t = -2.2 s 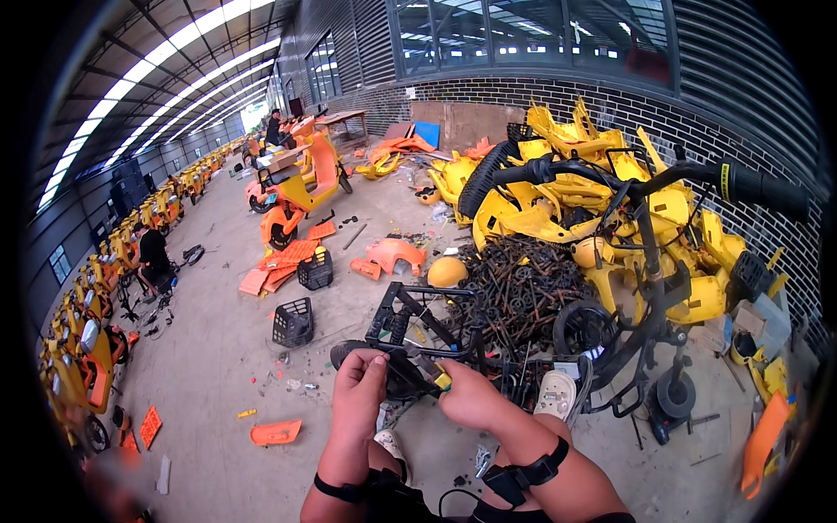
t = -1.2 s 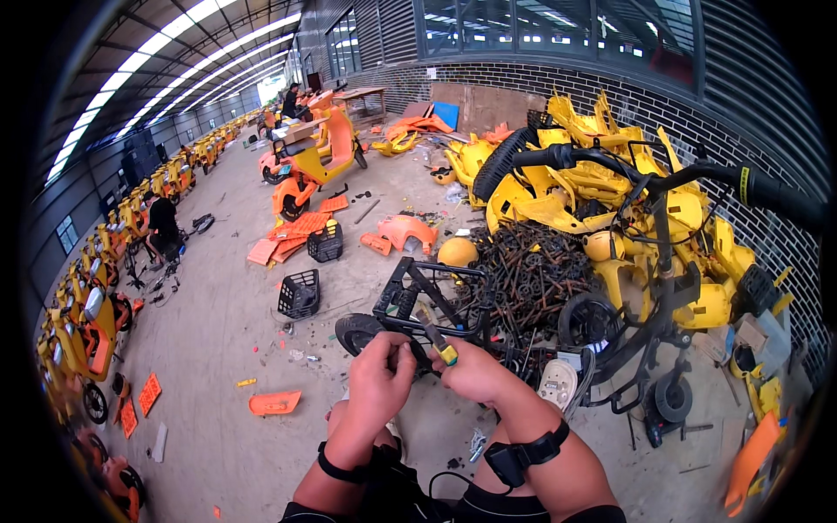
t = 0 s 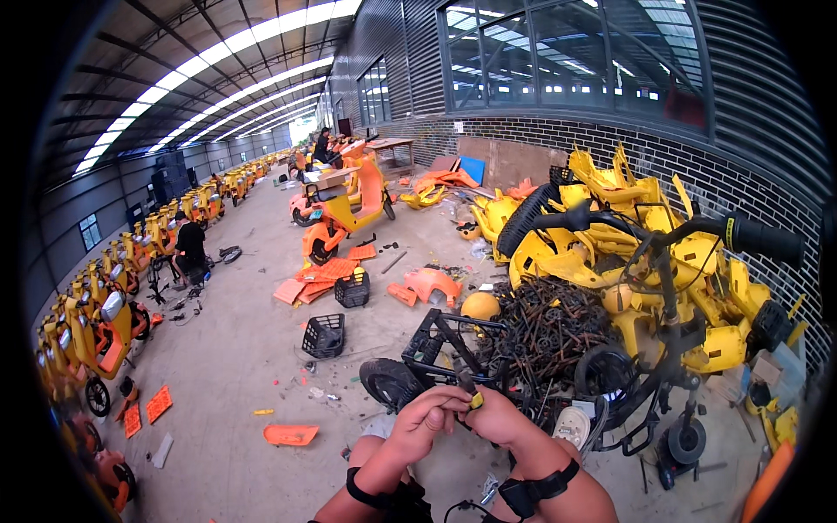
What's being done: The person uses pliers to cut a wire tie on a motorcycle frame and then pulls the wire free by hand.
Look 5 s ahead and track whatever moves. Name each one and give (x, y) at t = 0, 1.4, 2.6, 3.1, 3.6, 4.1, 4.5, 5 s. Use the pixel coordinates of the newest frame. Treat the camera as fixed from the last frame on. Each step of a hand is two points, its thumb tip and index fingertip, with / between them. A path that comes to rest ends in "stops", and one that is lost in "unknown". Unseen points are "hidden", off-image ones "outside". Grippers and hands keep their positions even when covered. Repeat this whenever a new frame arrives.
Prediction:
pliers with yellow-green handles: (475, 399) (462, 408) (557, 375) (499, 387) (490, 389) (488, 398) (484, 400) (478, 399)
left hand: (439, 410)/(464, 410) (361, 373)/(383, 398) (263, 356)/(276, 365) (360, 370)/(384, 390) (369, 378)/(393, 397) (378, 381)/(400, 403) (387, 392)/(407, 413) (416, 415)/(431, 430)
right hand: (458, 413)/(456, 408) (451, 410)/(454, 394) (533, 375)/(550, 358) (474, 387)/(465, 376) (463, 385)/(457, 382) (461, 397)/(461, 393) stops

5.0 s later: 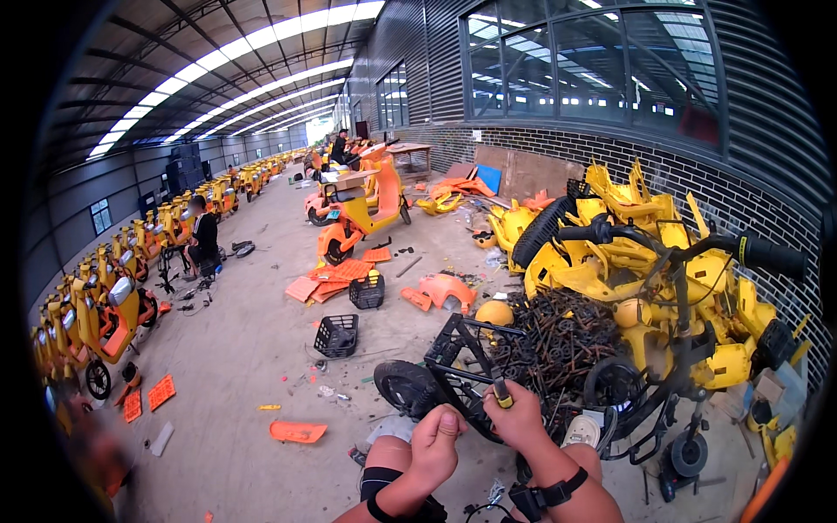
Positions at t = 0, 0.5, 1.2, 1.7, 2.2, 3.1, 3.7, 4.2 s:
pliers with yellow-green handles: (505, 400) (485, 396) (489, 394) (520, 378) (469, 429) (482, 418) stops
thin wire: hidden hidden hidden hidden (435, 424) (448, 406) (456, 408) (459, 408)
left hand: (451, 413)/(462, 428) (440, 411)/(452, 429) (417, 399)/(430, 423) (299, 375)/(326, 393) (387, 406)/(408, 420) (413, 414)/(431, 428) (433, 418)/(447, 432) (437, 420)/(450, 435)
right hand: (487, 398)/(489, 397) (472, 394)/(475, 393) (470, 392)/(474, 394) (501, 393)/(499, 385) (457, 445)/(444, 429) (469, 439)/(462, 421) (475, 436)/(468, 419) (474, 430)/(471, 422)

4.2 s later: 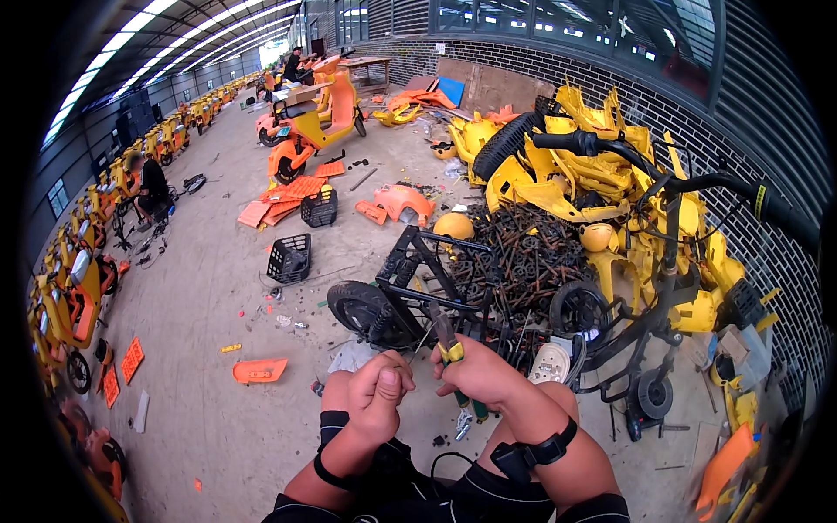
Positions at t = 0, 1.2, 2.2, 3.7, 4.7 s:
pliers with yellow-green handles: (451, 352) (554, 324) (443, 355) (458, 354) (468, 353)
thin wire: (417, 348) hidden (403, 362) (418, 354) (414, 360)
left hand: (390, 371)/(408, 386) (208, 345)/(240, 359) (353, 357)/(379, 365) (367, 360)/(393, 371) (316, 351)/(353, 376)
right hand: (437, 371)/(434, 361) (538, 313)/(545, 304) (432, 381)/(422, 356) (443, 384)/(434, 358) (455, 368)/(453, 346)

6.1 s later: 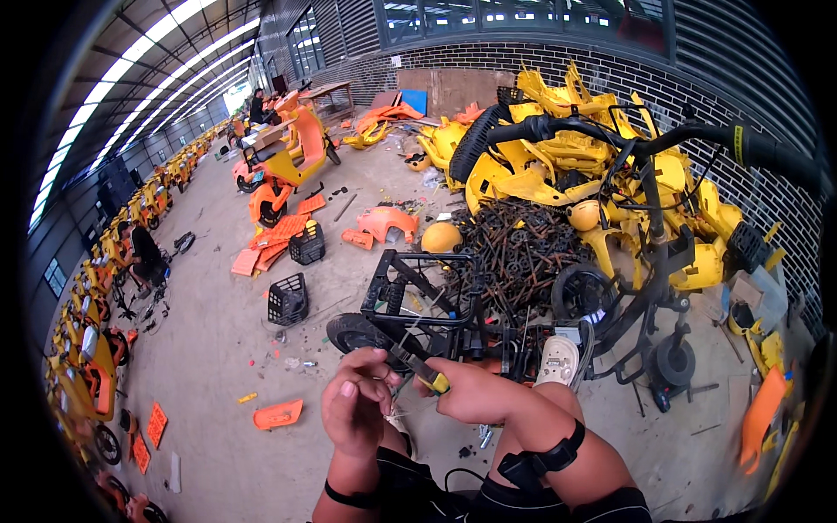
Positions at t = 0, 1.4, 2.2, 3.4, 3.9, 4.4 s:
pliers with yellow-green handles: (435, 382) (432, 381) (434, 382) (511, 316) (453, 371) (452, 362)
thin wire: (399, 390) hidden (417, 402) (306, 458) (357, 425) (392, 435)
left hand: (342, 381)/(377, 391) (411, 381)/(414, 381) (387, 416)/(410, 416) (244, 445)/(277, 459) (269, 398)/(300, 423) (307, 393)/(331, 425)
right hand: (443, 402)/(424, 389) (436, 397)/(421, 387) (435, 396)/(424, 392) (485, 344)/(479, 332) (445, 395)/(426, 378) (424, 380)/(403, 363)

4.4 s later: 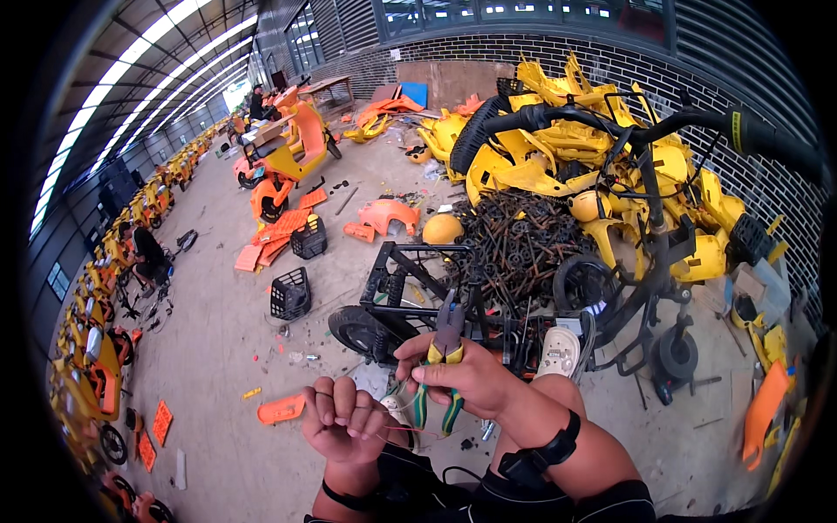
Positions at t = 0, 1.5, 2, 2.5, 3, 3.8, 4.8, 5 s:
pliers with yellow-green handles: (446, 353) (429, 359) (442, 360) (430, 364) (435, 352) (443, 378) (438, 384) (448, 368)
thin wire: (386, 426) (330, 418) (330, 427) (370, 413) (381, 420) (345, 433) (335, 441) (342, 440)
left hand: (302, 384)/(326, 416) (250, 381)/(285, 408) (249, 382)/(283, 411) (281, 366)/(298, 391) (293, 374)/(315, 405) (275, 390)/(298, 418) (253, 392)/(278, 420) (263, 394)/(287, 421)
right hand: (418, 371)/(397, 354) (411, 375)/(415, 373) (419, 369)/(406, 355) (404, 377)/(388, 346) (408, 364)/(400, 348) (414, 394)/(419, 386) (409, 399)/(410, 391) (415, 378)/(417, 374)

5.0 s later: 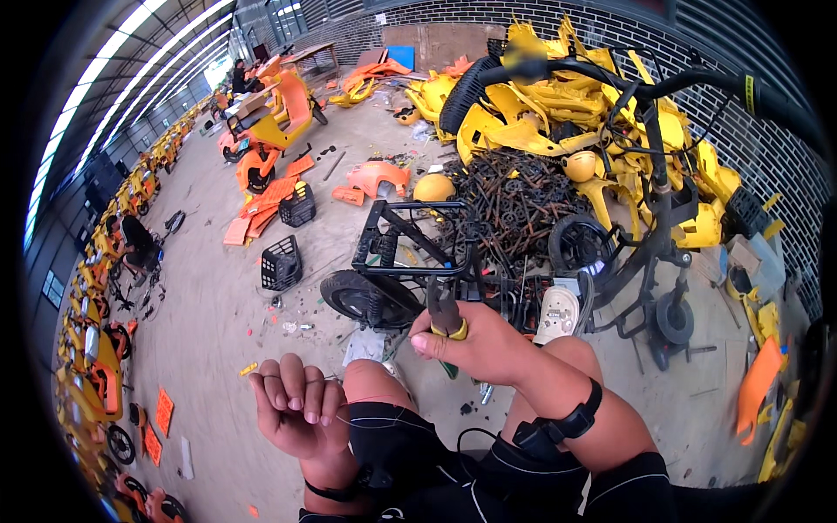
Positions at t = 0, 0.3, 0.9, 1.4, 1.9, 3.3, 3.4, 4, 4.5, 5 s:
pliers with yellow-green handles: (451, 331) (462, 311) (479, 292) (464, 335) (444, 340) (433, 331) (427, 331) (462, 304) (461, 297) (458, 337)
thin wire: (340, 418) (364, 414) (380, 424) (325, 416) (325, 419) (254, 413) (227, 417) (310, 395) (347, 369) (370, 346)
left hand: (251, 374)/(279, 402) (267, 377)/(302, 407) (301, 374)/(333, 406) (276, 397)/(314, 423) (296, 418)/(337, 438) (239, 426)/(284, 425) (206, 432)/(256, 430) (238, 370)/(272, 389) (274, 338)/(304, 359) (331, 340)/(363, 363)
right hand: (416, 343)/(417, 339) (429, 318)/(424, 318) (452, 291)/(443, 297) (433, 351)/(433, 344) (424, 354)/(426, 347) (417, 347)/(428, 347) (416, 350)/(427, 350) (431, 316)/(434, 307) (429, 297)/(428, 302) (426, 350)/(416, 326)

